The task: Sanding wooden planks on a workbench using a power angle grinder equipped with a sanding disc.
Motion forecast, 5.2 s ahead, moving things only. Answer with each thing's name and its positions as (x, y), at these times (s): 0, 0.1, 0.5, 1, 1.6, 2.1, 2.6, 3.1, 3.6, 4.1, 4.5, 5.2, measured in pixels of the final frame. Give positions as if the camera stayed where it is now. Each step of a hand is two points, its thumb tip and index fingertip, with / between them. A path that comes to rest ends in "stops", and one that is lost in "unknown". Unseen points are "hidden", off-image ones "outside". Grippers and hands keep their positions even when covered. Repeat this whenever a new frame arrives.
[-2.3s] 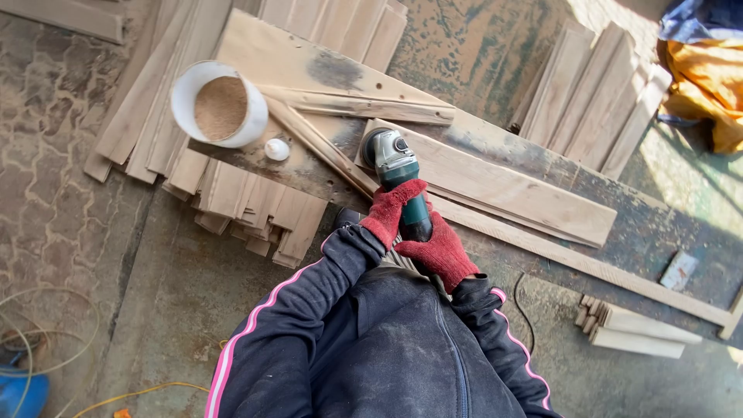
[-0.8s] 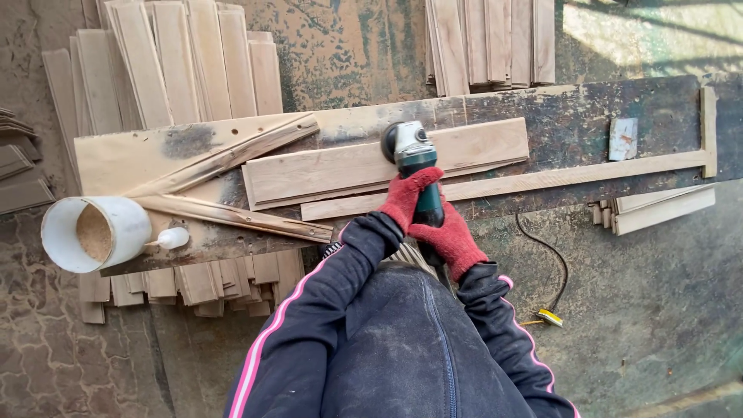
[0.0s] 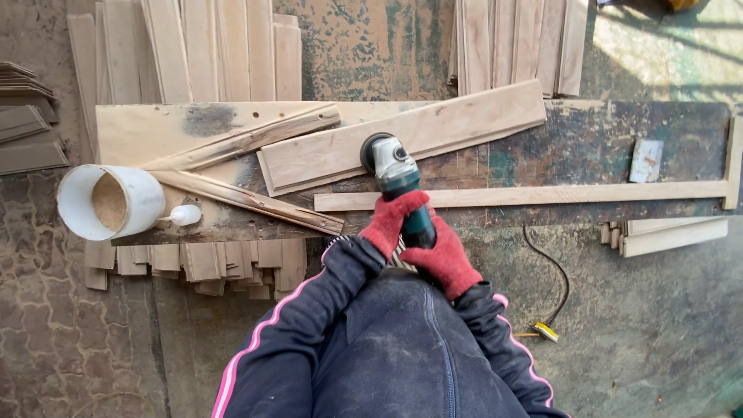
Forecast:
teal angle grinder with sanding disc: (399, 181) (403, 181) (530, 211) (612, 313) (538, 219) (382, 183) (391, 185) (407, 192) (319, 183) (377, 181) (403, 192) (432, 174)
light wooden plank: (402, 137) (402, 137) (402, 137) (411, 147) (415, 170) stops
left hand: (435, 193)/(421, 187) (437, 201)/(421, 189) (429, 180)/(428, 158) (457, 138)/(447, 118) (504, 254)/(498, 210) (412, 203)/(406, 194) (415, 196)/(407, 194) (429, 206)/(422, 204) (343, 187)/(344, 189) (400, 189)/(394, 191) (430, 202)/(422, 202) (449, 183)/(447, 188)
right hand: (394, 251)/(416, 226) (392, 256)/(412, 223) (475, 261)/(487, 239) (540, 329)/(560, 308) (491, 269)/(506, 248) (369, 257)/(395, 229) (381, 259)/(407, 236) (388, 260)/(416, 241) (314, 259)/(341, 220) (362, 251)/(389, 225) (387, 256)/(412, 229) (420, 233)/(442, 211)

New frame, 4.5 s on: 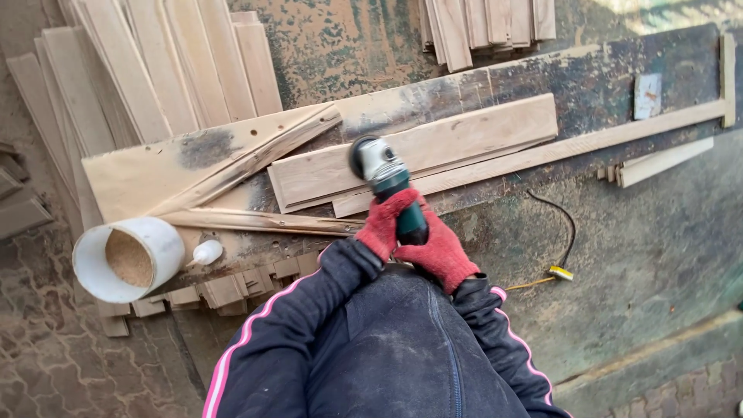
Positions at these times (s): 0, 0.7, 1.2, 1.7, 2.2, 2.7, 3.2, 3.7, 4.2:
teal angle grinder with sanding disc: (390, 182) (416, 157) (464, 137) (405, 176) (411, 179) (547, 240) (586, 371) (594, 363) (583, 361)
light wooden plank: (414, 152) (414, 152) (414, 152) (414, 152) (414, 152) (414, 152) (400, 121) (479, 12) (446, 62)
left hand: (419, 187)/(411, 187) (435, 163)/(434, 168) (494, 144)/(473, 147) (428, 178)/(425, 179) (409, 189)/(425, 190) (501, 262)/(510, 207) (432, 141)/(414, 83) (495, 7)/outside (491, 75)/(473, 73)
right hand: (386, 252)/(406, 218) (415, 223)/(433, 192) (455, 199)/(473, 178) (413, 242)/(430, 209) (408, 249)/(430, 205) (499, 284)/(522, 252) (539, 363)/(553, 349) (542, 351)/(557, 338) (530, 351)/(540, 337)

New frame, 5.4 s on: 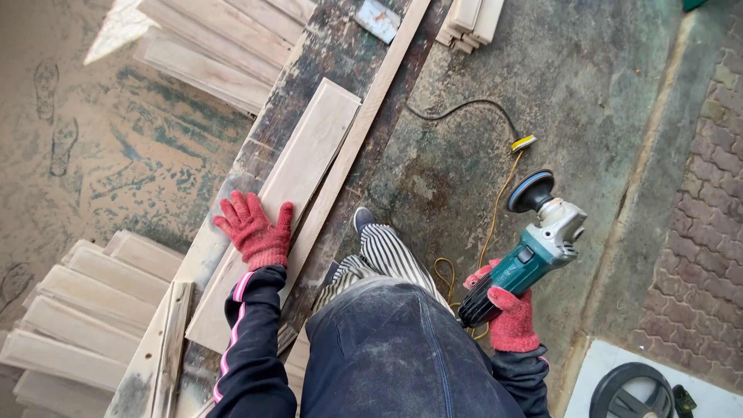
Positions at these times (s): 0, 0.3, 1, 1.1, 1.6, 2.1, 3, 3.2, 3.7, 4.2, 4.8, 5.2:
teal angle grinder with sanding disc: (537, 248) (536, 250) (561, 220) (558, 217) (531, 192) (374, 195) (334, 220) (337, 213) (329, 253) (308, 283) (309, 286) (338, 229)
light wooden plank: (276, 216) (286, 219) (283, 229) (282, 235) (288, 239) (306, 229) stops
left hand: (291, 207)/(249, 195) (297, 218)/(257, 206) (357, 114)/(349, 108) (354, 119)/(348, 112) (389, 153)/(369, 125) (410, 199)/(398, 185) (355, 213)/(351, 202) (358, 211)/(353, 200) (347, 244)/(343, 231) (327, 267)/(324, 256) (325, 278)/(321, 266) (357, 235)/(357, 224)
right hand: (492, 297)/(496, 265) (493, 296)/(495, 265) (518, 266)/(521, 238) (522, 262)/(522, 236) (506, 243)/(504, 221) (393, 267)/(400, 226) (367, 273)/(370, 231) (369, 270)/(371, 229) (369, 298)/(362, 250) (347, 329)/(338, 276) (366, 332)/(358, 291) (389, 279)/(388, 248)

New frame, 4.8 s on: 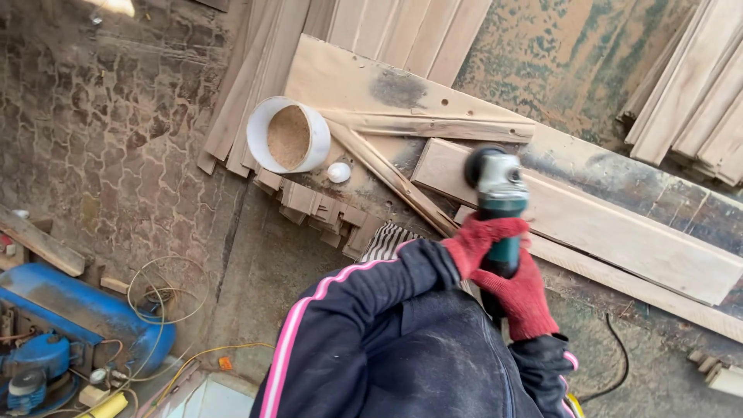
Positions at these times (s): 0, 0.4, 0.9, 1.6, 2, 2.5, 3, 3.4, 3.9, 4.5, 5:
teal angle grinder with sanding disc: (502, 204) (578, 236) (492, 214) (470, 204) (497, 205) (497, 205) (547, 215) (500, 197) (459, 183) (461, 197) (460, 197)
left hand: (527, 228)/(520, 214) (593, 267)/(583, 256) (518, 239)/(508, 225) (497, 224)/(489, 213) (527, 220)/(513, 211) (525, 223)/(515, 218) (564, 238)/(548, 230) (521, 214)/(508, 207) (480, 198)/(473, 199) (489, 211)/(482, 206) (489, 211)/(481, 207)
right hand: (465, 275)/(494, 256) (515, 290)/(543, 284) (454, 283)/(482, 262) (440, 269)/(475, 245) (462, 268)/(496, 248) (467, 270)/(499, 251) (493, 271)/(525, 262) (463, 263)/(498, 246) (436, 255)/(471, 236) (442, 267)/(474, 247) (439, 267)/(473, 245)

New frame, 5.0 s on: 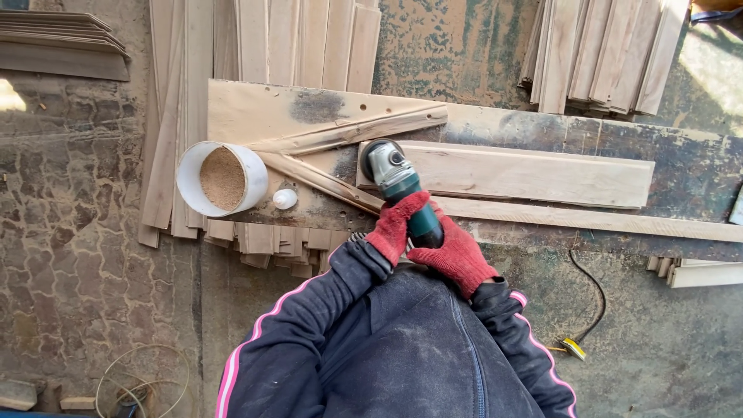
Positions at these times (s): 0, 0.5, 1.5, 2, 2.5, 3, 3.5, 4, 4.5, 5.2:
teal angle grinder with sanding disc: (402, 187) (491, 178) (547, 193) (513, 192) (475, 180) (624, 288) (694, 377) (717, 354) (731, 328) (708, 308)
light wooden plank: (504, 174) (504, 174) (504, 174) (504, 174) (504, 174) (489, 174) (481, 149) (659, 42) (500, 151) (520, 145)
left hand: (431, 192)/(424, 191) (516, 196)/(499, 190) (561, 213)/(549, 208) (520, 207)/(515, 206) (502, 205)/(494, 203) (503, 207)/(522, 138) (492, 153)/(484, 128) (697, 7)/outside (475, 147)/(462, 154) (499, 139)/(482, 102)
right hand: (399, 256)/(426, 228) (457, 239)/(483, 229) (516, 244)/(536, 226) (501, 253)/(519, 228) (477, 243)/(491, 207) (581, 309)/(601, 292) (650, 377)/(651, 362) (672, 366)/(676, 343) (684, 342)/(684, 321) (664, 325)/(664, 306)

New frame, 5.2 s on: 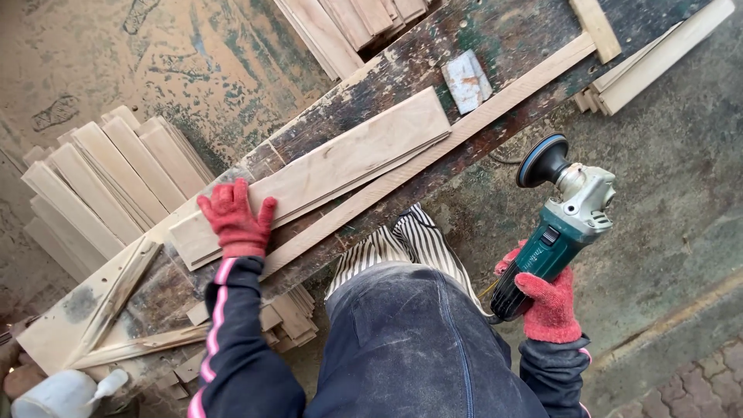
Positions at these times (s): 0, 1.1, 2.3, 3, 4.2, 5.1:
teal angle grinder with sanding disc: (564, 226) (393, 174) (459, 110) (469, 98) (394, 148) (387, 146)
light wooden plank: (311, 178) (295, 122) (293, 121) (302, 124) (297, 121) (275, 130)
left hand: (276, 198)/(244, 178) (299, 175)/(290, 156) (298, 175)/(289, 155) (299, 174)/(290, 155) (296, 173)/(287, 154) (293, 176)/(285, 165)
right hand: (518, 279)/(526, 245) (380, 225)/(410, 196) (433, 170)/(461, 143) (437, 158)/(467, 135) (382, 206)/(408, 169) (370, 206)/(400, 173)

